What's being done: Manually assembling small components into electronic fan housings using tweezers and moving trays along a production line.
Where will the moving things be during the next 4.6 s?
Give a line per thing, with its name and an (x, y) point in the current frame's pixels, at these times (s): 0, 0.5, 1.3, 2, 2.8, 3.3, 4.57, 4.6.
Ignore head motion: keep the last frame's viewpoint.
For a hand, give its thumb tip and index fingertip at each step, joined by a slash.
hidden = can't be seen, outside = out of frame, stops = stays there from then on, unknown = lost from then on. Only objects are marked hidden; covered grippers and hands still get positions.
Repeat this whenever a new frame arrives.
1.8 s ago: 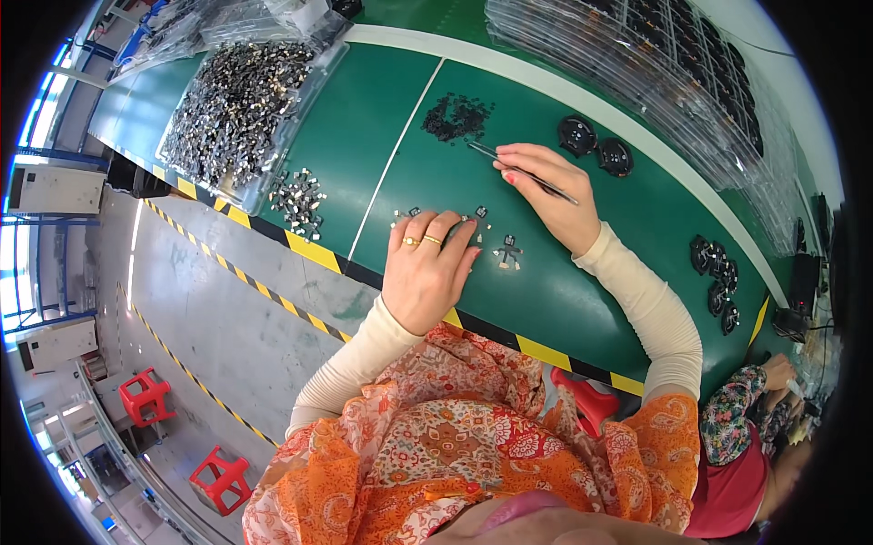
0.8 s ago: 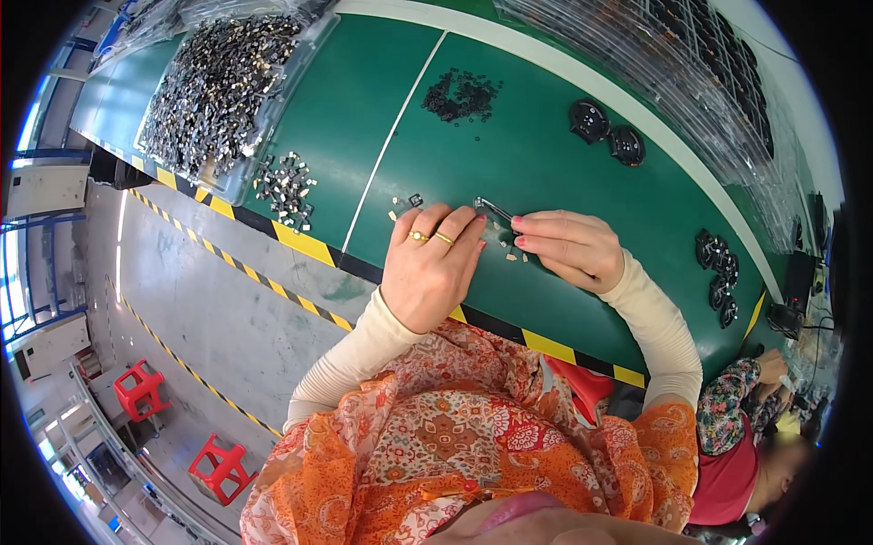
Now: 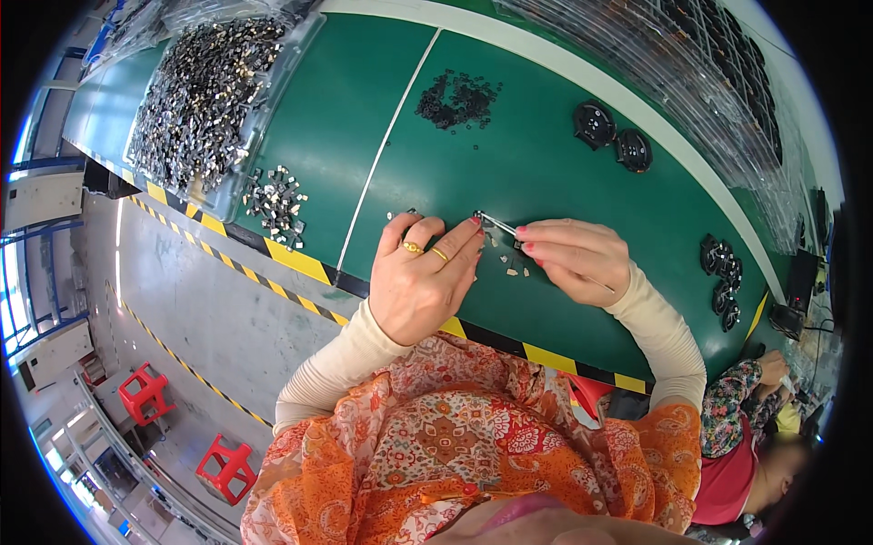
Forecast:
black-handled metal tweezers: (529, 238) (533, 238) (527, 216) (519, 280) (512, 272) (512, 271) (502, 192) (491, 183)
left hand: (463, 257)/(476, 235) (463, 254)/(477, 233) (444, 277)/(452, 262) (451, 283)/(461, 262) (450, 282)/(459, 263) (449, 285)/(462, 265) (417, 257)/(419, 229) (412, 254)/(414, 226)
right hand: (539, 261)/(526, 250) (544, 253)/(530, 245) (544, 235)/(521, 221) (521, 292)/(503, 279) (522, 290)/(507, 278) (524, 290)/(505, 279) (493, 201)/(475, 184) (480, 190)/(462, 172)

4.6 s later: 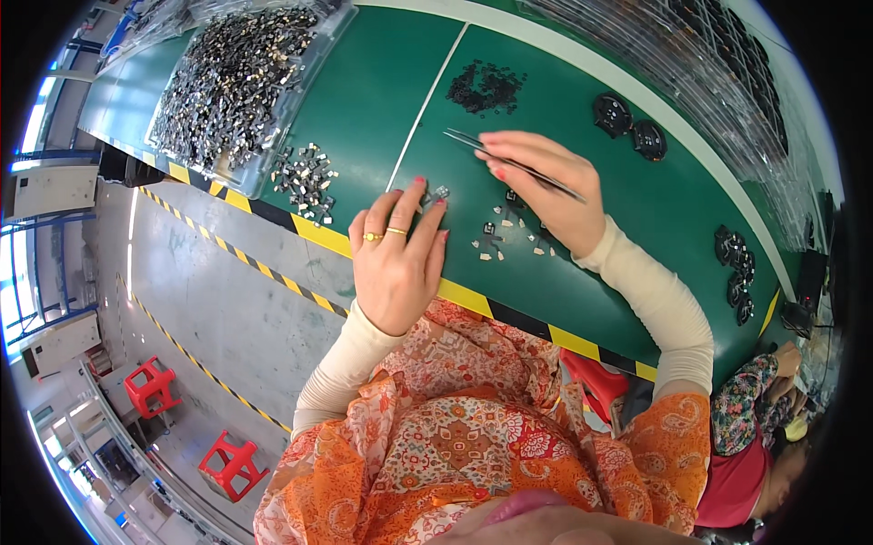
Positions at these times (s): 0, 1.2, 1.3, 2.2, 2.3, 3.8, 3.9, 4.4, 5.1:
black-handled metal tweezers: (516, 165) (510, 222) (509, 221) (566, 156) (565, 156) (583, 253) (580, 255) (583, 258) (586, 266)
small black branched flex cable: (434, 199) (459, 210) stops
left hand: (438, 236)/(440, 207) (446, 241)/(459, 216) (448, 242)/(459, 217) (445, 235)/(453, 213) (446, 231)/(453, 212) (513, 261)/(535, 240) stops
right hand: (505, 173)/(489, 154) (524, 244)/(505, 228) (523, 244)/(503, 229) (558, 156)/(543, 134) (556, 153)/(542, 135) (585, 278)/(578, 260) (588, 273)/(580, 258) (584, 271)/(577, 256) (580, 273)/(574, 258)

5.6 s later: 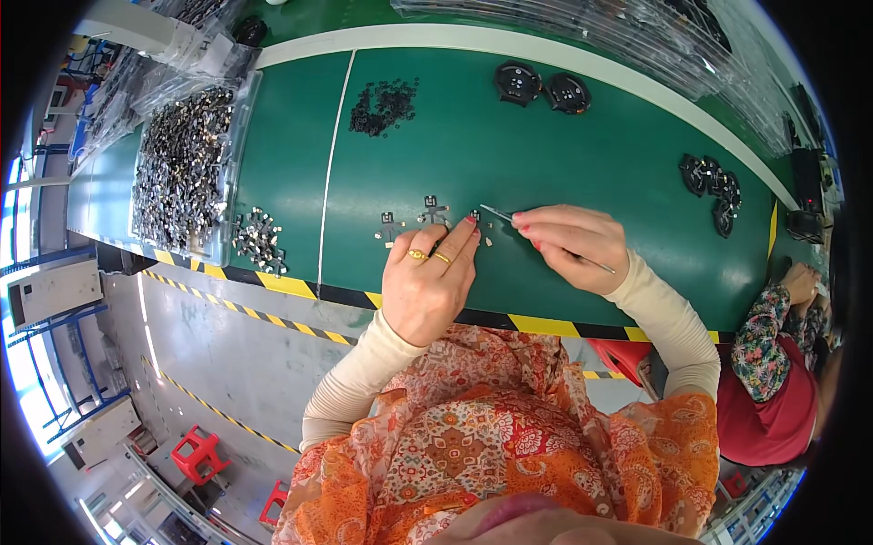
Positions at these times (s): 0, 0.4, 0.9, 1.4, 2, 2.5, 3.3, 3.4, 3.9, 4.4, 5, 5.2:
black-handled metal tweezers: (542, 237) (527, 247) (619, 179) (553, 254) (545, 229) (620, 279) (606, 266) (606, 264) (617, 265) (586, 267) (649, 304) (623, 319)
round black plastic housing: (517, 83) (517, 83) (515, 79) (533, 244) (533, 244) (533, 281) (534, 282) stops
small black branched flex cable: (476, 228) (475, 226) (475, 231) (475, 231) (514, 216) (574, 246) (542, 279) stops
left hand: (461, 260)/(471, 234) (460, 257)/(472, 232) (506, 117)/(520, 86) (486, 268)/(493, 240) (467, 289)/(476, 262) (498, 311)/(532, 284) (502, 304)/(522, 293) stops
right hand: (541, 245)/(525, 232) (544, 270)/(522, 259) (613, 183)/(601, 168) (562, 272)/(551, 264) (565, 267)/(548, 256) (622, 272)/(619, 253) (602, 256)/(617, 255) (601, 255)/(616, 254) (616, 255)/(623, 249) (572, 262)/(574, 251) (629, 278)/(603, 279) (650, 305)/(609, 301)

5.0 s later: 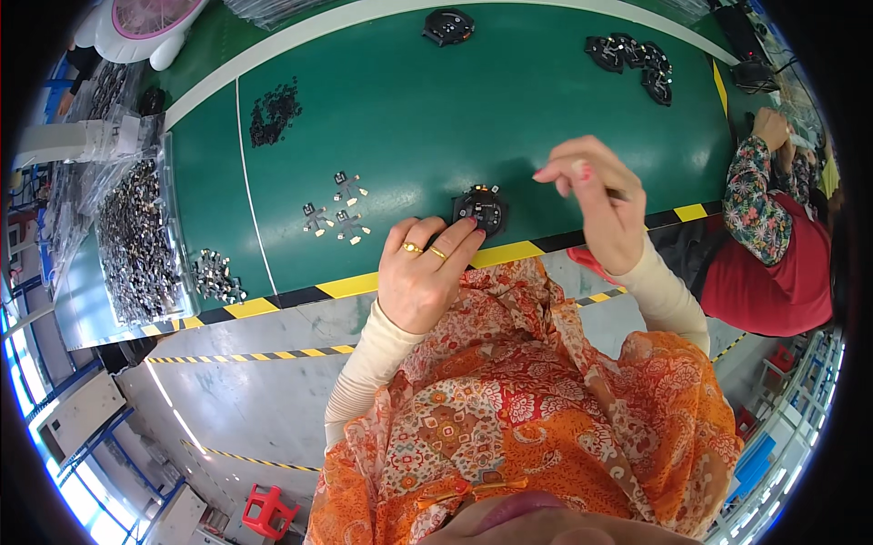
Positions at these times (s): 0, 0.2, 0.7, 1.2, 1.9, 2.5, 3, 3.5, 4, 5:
black-handled metal tweezers: (600, 191) (581, 217) (556, 219) (557, 220) (509, 180) (506, 181) (502, 177) (495, 171) (496, 166) (516, 207)
round black plastic housing: (479, 213) (480, 212) (479, 211) (481, 212) (480, 210) (483, 212) (483, 214) (483, 215) (483, 213) (468, 234)
left hand: (455, 257)/(475, 231) (452, 255)/(475, 231) (455, 254)/(476, 232) (462, 259)/(480, 231) (457, 259)/(482, 231) (463, 262)/(481, 233) (466, 263)/(482, 231) (459, 264)/(485, 234) (460, 265)/(483, 232) (469, 243)/(463, 219)
right hand: (565, 172)/(542, 184) (602, 191)/(560, 205) (566, 205)/(542, 204) (570, 205)/(545, 204) (500, 209)/(488, 180) (498, 209)/(493, 187) (495, 213)/(493, 186) (491, 210)/(496, 184) (489, 213)/(499, 186) (499, 227)/(493, 207)

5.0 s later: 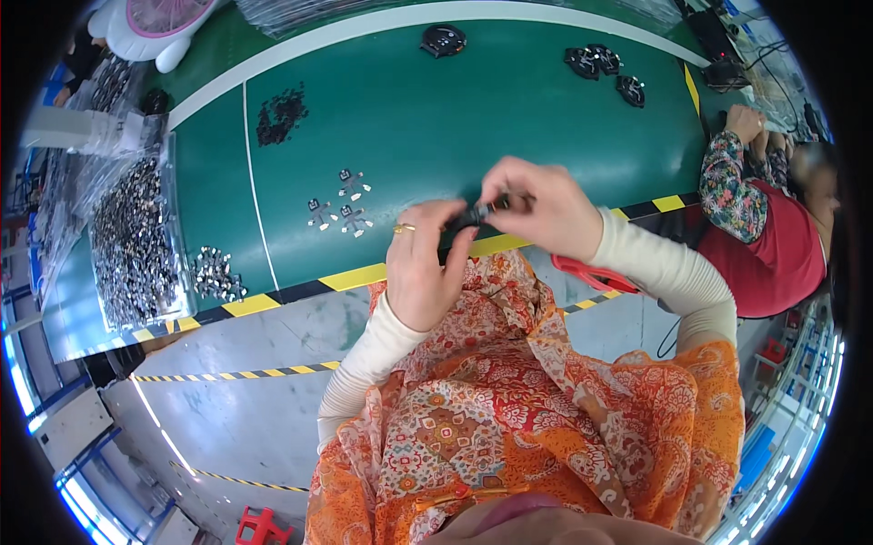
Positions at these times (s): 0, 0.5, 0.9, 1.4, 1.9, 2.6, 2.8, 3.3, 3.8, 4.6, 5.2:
black-handled metal tweezers: (507, 200) (554, 263) (550, 254) (680, 63) (621, 85) (494, 149) (496, 149) (466, 169) (429, 195) (413, 179) (415, 180)
round black plastic housing: (464, 228) (490, 251) (487, 240) (659, 58) (651, 78) stops
round black plastic housing: (442, 41) (442, 41) (442, 41) (442, 41) (442, 41) (427, 147) (425, 149) (434, 148) stops
left hand: (464, 236)/(460, 211) (454, 264)/(471, 274) (463, 257)/(473, 255) (468, 223)/(468, 198) (460, 224)/(466, 210) (458, 222)/(465, 210) (457, 221)/(464, 209) (462, 237)/(471, 222) (355, 221)/(346, 198) (362, 217)/(358, 187) (363, 221)/(354, 188)
right hand: (492, 220)/(486, 200) (516, 271)/(512, 268) (510, 262)/(508, 256) (660, 60)/(666, 54) (586, 53)/(593, 42) (434, 175)/(436, 157) (436, 177)/(436, 157) (464, 170)/(452, 144) (458, 223)/(428, 211) (436, 198)/(411, 193) (435, 198)/(409, 189)

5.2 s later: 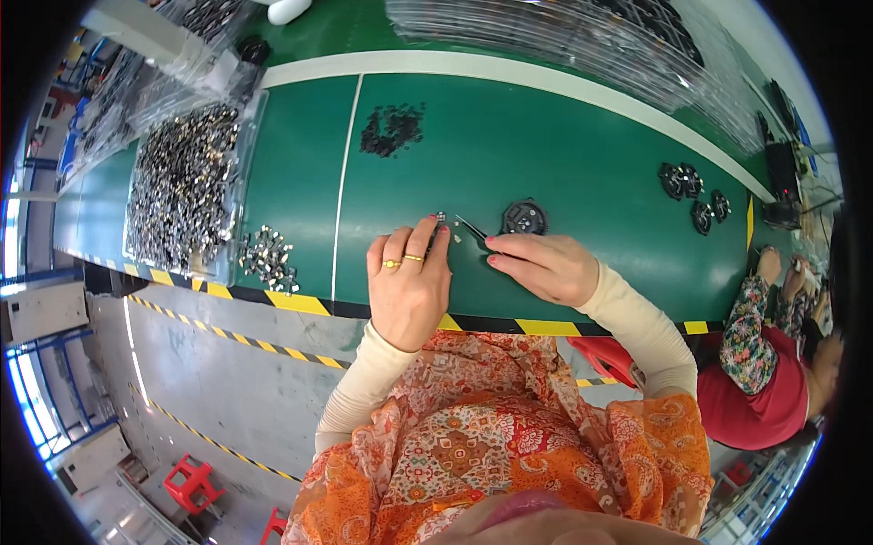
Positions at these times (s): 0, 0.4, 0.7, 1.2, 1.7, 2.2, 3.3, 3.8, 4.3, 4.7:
black-handled metal tweezers: (496, 245) (493, 239) (589, 224) (591, 254) (592, 266) (595, 268) (589, 269) (548, 326) (557, 290) (571, 285)
round black plastic housing: (524, 221) (524, 221) (520, 221) (510, 257) (502, 272) (516, 283) (523, 283) (524, 285) (522, 283) (523, 298)
small black branched flex cable: (443, 225) (452, 221) (546, 189) (544, 224) (548, 236) (537, 257) (532, 278) (533, 277) (531, 277) hidden
left hand: (434, 264)/(437, 232) (435, 274)/(447, 248) (522, 264)/(529, 230) (525, 294)/(531, 263) (510, 313)/(519, 284) (503, 319)/(522, 297) (497, 318)/(523, 301) (499, 324)/(519, 302) (498, 317)/(519, 303) (519, 310)/(521, 283)
right hand: (508, 267)/(490, 253) (522, 264)/(500, 254) (586, 237)/(578, 219) (594, 255)/(582, 240) (598, 264)/(589, 250) (600, 264)/(605, 259) (591, 261)/(602, 259) (552, 321)/(530, 288) (547, 295)/(544, 258) (537, 299)/(543, 280)

